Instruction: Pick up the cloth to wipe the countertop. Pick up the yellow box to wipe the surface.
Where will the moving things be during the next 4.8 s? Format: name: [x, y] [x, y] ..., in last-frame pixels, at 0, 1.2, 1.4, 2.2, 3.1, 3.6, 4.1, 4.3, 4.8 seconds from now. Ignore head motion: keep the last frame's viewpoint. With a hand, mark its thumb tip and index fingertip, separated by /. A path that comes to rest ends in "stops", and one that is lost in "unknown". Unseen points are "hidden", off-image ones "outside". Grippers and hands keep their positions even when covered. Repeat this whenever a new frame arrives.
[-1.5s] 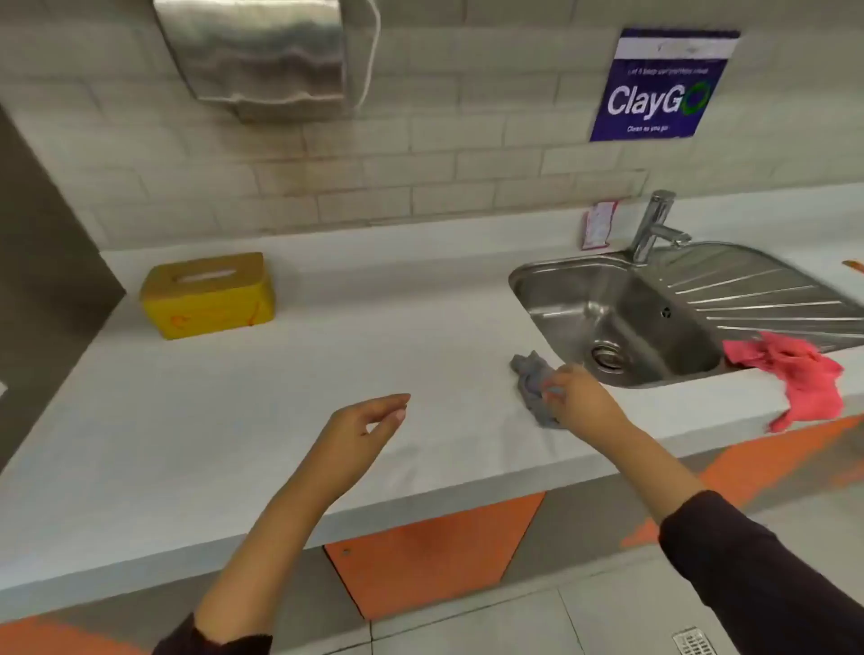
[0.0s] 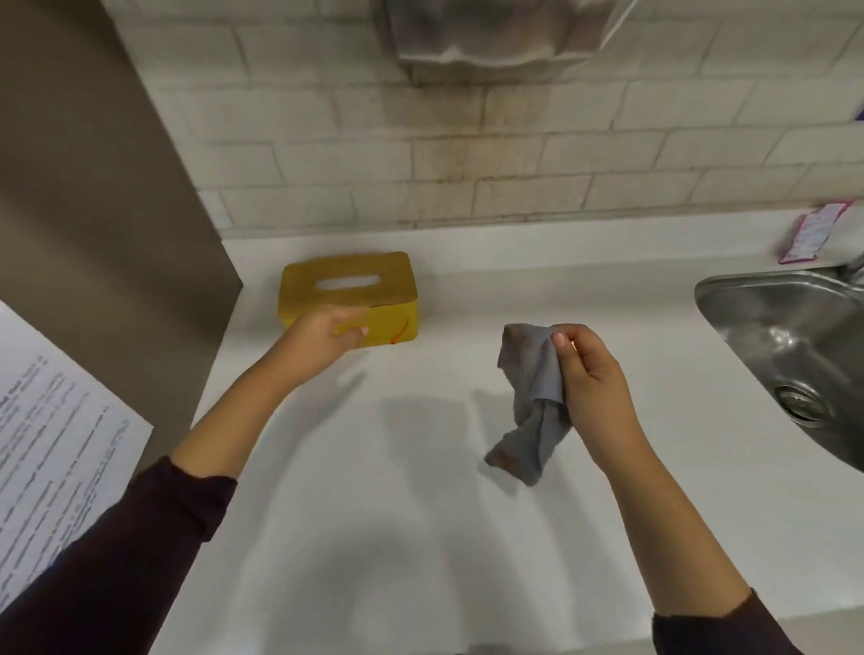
gray cloth: [532, 401] [565, 408] [603, 426] [528, 389] [514, 378] [490, 394] [483, 415] [504, 417] [517, 412]
yellow tissue box: [351, 300] [369, 333] [418, 393] [462, 452] [465, 442] [474, 435] [477, 434] stops
left hand: [368, 332]/[368, 312] [378, 324]/[380, 285] [419, 369]/[423, 339] [485, 412]/[486, 395] [481, 399]/[485, 398] [478, 393]/[478, 404] [477, 389]/[483, 404] [480, 389]/[486, 398] [484, 390]/[489, 397]
right hand: [559, 334]/[539, 347] [584, 385]/[572, 377] [630, 387]/[613, 383] [534, 407]/[527, 362] [525, 395]/[512, 367] [501, 412]/[482, 386] [487, 438]/[466, 410] [517, 433]/[497, 411] [534, 428]/[511, 407]

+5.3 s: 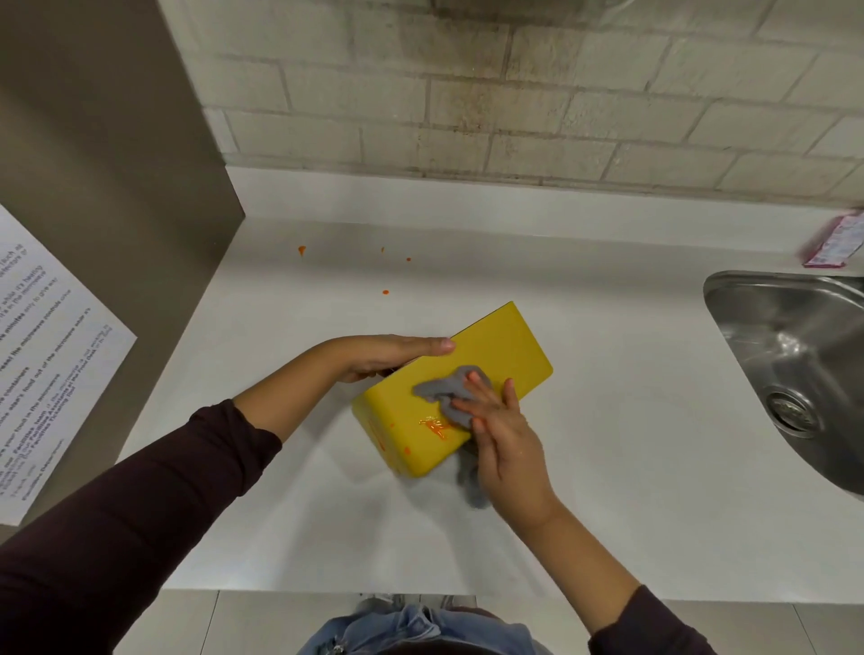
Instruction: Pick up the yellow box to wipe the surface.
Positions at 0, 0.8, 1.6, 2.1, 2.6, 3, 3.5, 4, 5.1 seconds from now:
gray cloth: [458, 397] [395, 405] [494, 484] [543, 426] [531, 429] [499, 441] [525, 412] [480, 453] [477, 341]
yellow tissue box: [451, 389] [455, 382] [452, 389] [450, 397] [439, 364] [430, 340] [438, 336] [441, 340] [431, 345]
left hand: [452, 344]/[457, 360] [454, 344]/[446, 360] [454, 348]/[459, 354] [464, 368]/[469, 332] [435, 338]/[459, 293] [393, 281]/[416, 277] [399, 300]/[407, 262] [402, 311]/[394, 259] [402, 321]/[393, 299]
right hand: [472, 409]/[449, 395] [407, 424]/[382, 391] [504, 451]/[479, 461] [578, 403]/[553, 381] [570, 394]/[535, 371] [541, 383]/[499, 367] [571, 379]/[545, 368] [485, 481]/[480, 436] [482, 353]/[469, 312]

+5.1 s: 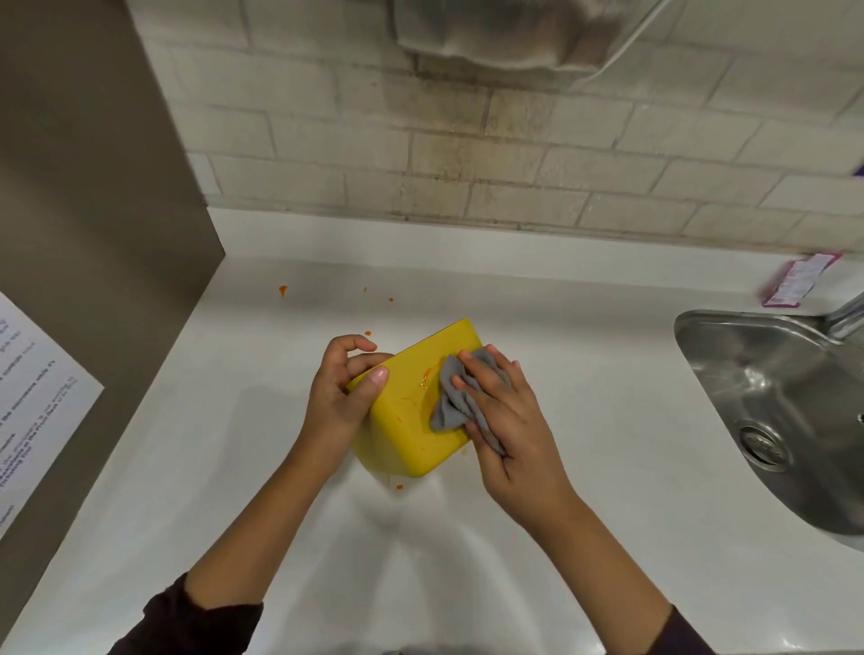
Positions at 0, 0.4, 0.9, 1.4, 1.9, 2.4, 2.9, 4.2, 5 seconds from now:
gray cloth: [462, 394] [429, 375] [415, 378] [428, 382] [491, 376] [428, 452] [445, 426] [346, 390] [406, 388]
yellow tissue box: [416, 398] [410, 402] [422, 397] [415, 396] [422, 390] [386, 384] [330, 457] [312, 461] [309, 454]
left hand: [387, 376]/[378, 350] [391, 369]/[384, 339] [388, 370]/[375, 334] [392, 372]/[375, 332] [387, 382]/[364, 332] [326, 382]/[299, 329] [286, 413]/[277, 363] [233, 414]/[288, 406] [229, 405]/[283, 400]
right hand: [467, 407]/[454, 365] [446, 379]/[419, 343] [430, 390]/[401, 345] [420, 392]/[414, 356] [486, 379]/[480, 345] [434, 447]/[409, 421] [455, 403]/[444, 387] [341, 393]/[332, 377] [408, 385]/[400, 355]

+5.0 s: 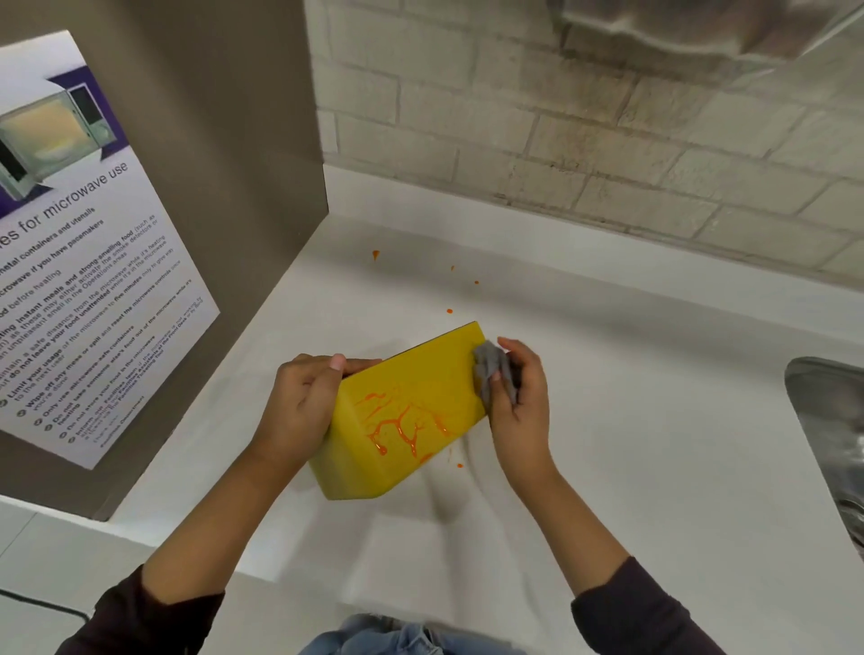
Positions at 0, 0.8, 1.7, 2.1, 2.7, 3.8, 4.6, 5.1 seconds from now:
gray cloth: [493, 371] [453, 376] [450, 393] [405, 362] [435, 354] [513, 402] [513, 398] [448, 343]
yellow tissue box: [400, 412] [406, 414] [401, 416] [400, 414] [395, 409] [400, 439] [399, 392] [383, 392]
left hand: [338, 350]/[385, 356] [362, 333]/[404, 348] [360, 330]/[393, 357] [371, 322]/[385, 374] [363, 307]/[391, 355] [343, 463]/[373, 393] [359, 334]/[392, 325] [355, 333]/[390, 325]
right hand: [495, 369]/[494, 337] [461, 357]/[449, 334] [444, 402]/[435, 367] [408, 359]/[389, 339] [442, 357]/[425, 344] [514, 400]/[521, 399] [525, 369]/[519, 345] [429, 346]/[434, 318]

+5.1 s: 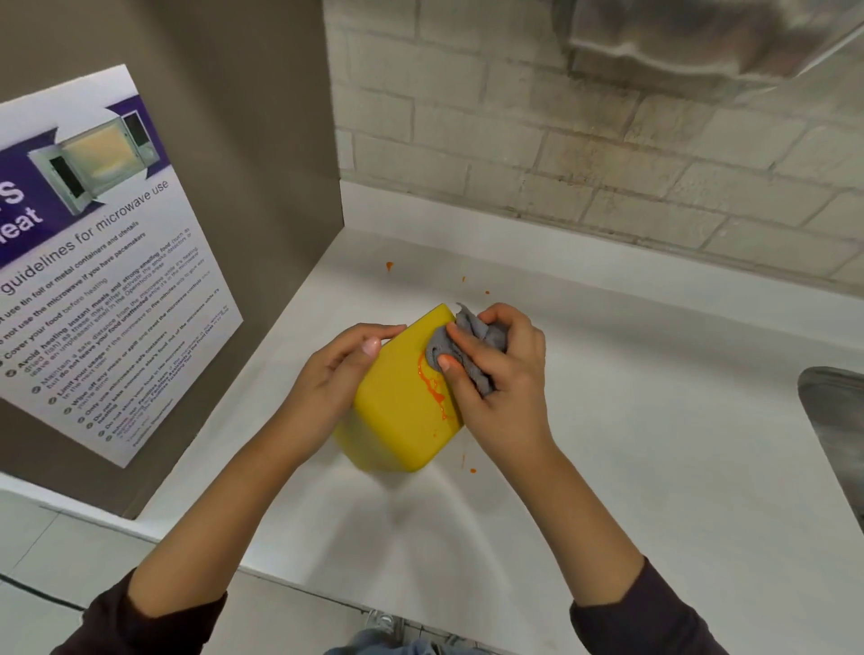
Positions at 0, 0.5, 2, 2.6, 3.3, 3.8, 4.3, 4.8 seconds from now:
gray cloth: [463, 347] [445, 360] [392, 412] [445, 363] [371, 449] [457, 366] [414, 464] [510, 484]
yellow tissue box: [402, 393] [404, 395] [420, 388] [376, 419] [372, 408] [376, 413] [369, 385] [373, 381]
left hand: [376, 337]/[409, 329] [377, 338]/[407, 330] [372, 327]/[414, 328] [324, 394]/[337, 338] [348, 394]/[351, 353] [344, 411]/[354, 365] [390, 427]/[373, 360] [445, 439]/[420, 402]
right hand: [445, 350]/[450, 324] [445, 347]/[431, 343] [387, 416]/[391, 417] [433, 360]/[435, 358] [359, 449]/[363, 441] [460, 343]/[461, 339] [408, 458]/[405, 457] [512, 462]/[508, 459]

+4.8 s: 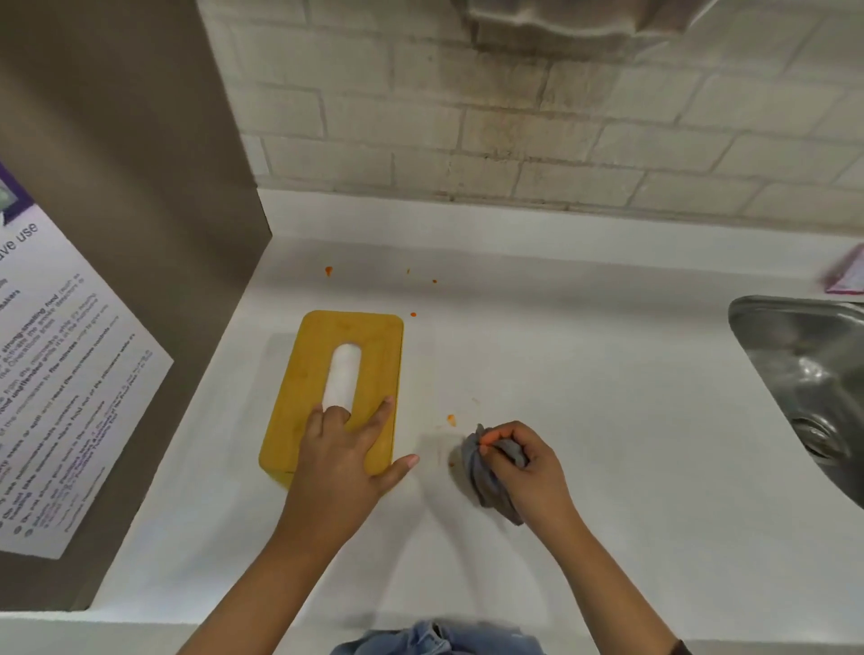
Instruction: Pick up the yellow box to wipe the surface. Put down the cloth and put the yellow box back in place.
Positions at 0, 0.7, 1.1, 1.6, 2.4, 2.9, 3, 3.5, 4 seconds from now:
gray cloth: [489, 473] [708, 527] outside hidden hidden hidden hidden hidden hidden
yellow tissue box: [333, 394] [336, 397] [336, 397] [336, 397] [336, 397] [344, 401] [341, 403] [343, 353] [506, 269]
left hand: [415, 444]/[385, 410] [645, 455]/[638, 466] [825, 516]/[821, 526] [755, 485]/[764, 498] [359, 480]/[364, 476] [386, 491]/[327, 418] [386, 493]/[302, 422] [373, 426]/[304, 360] [478, 293]/[464, 236]
right hand: [486, 450]/[482, 449] [704, 501]/[709, 498] outside outside/[859, 523] [435, 397]/[423, 362] [412, 360]/[382, 309] [389, 362]/[372, 312] [407, 330]/[414, 284] [560, 279]/[583, 249]

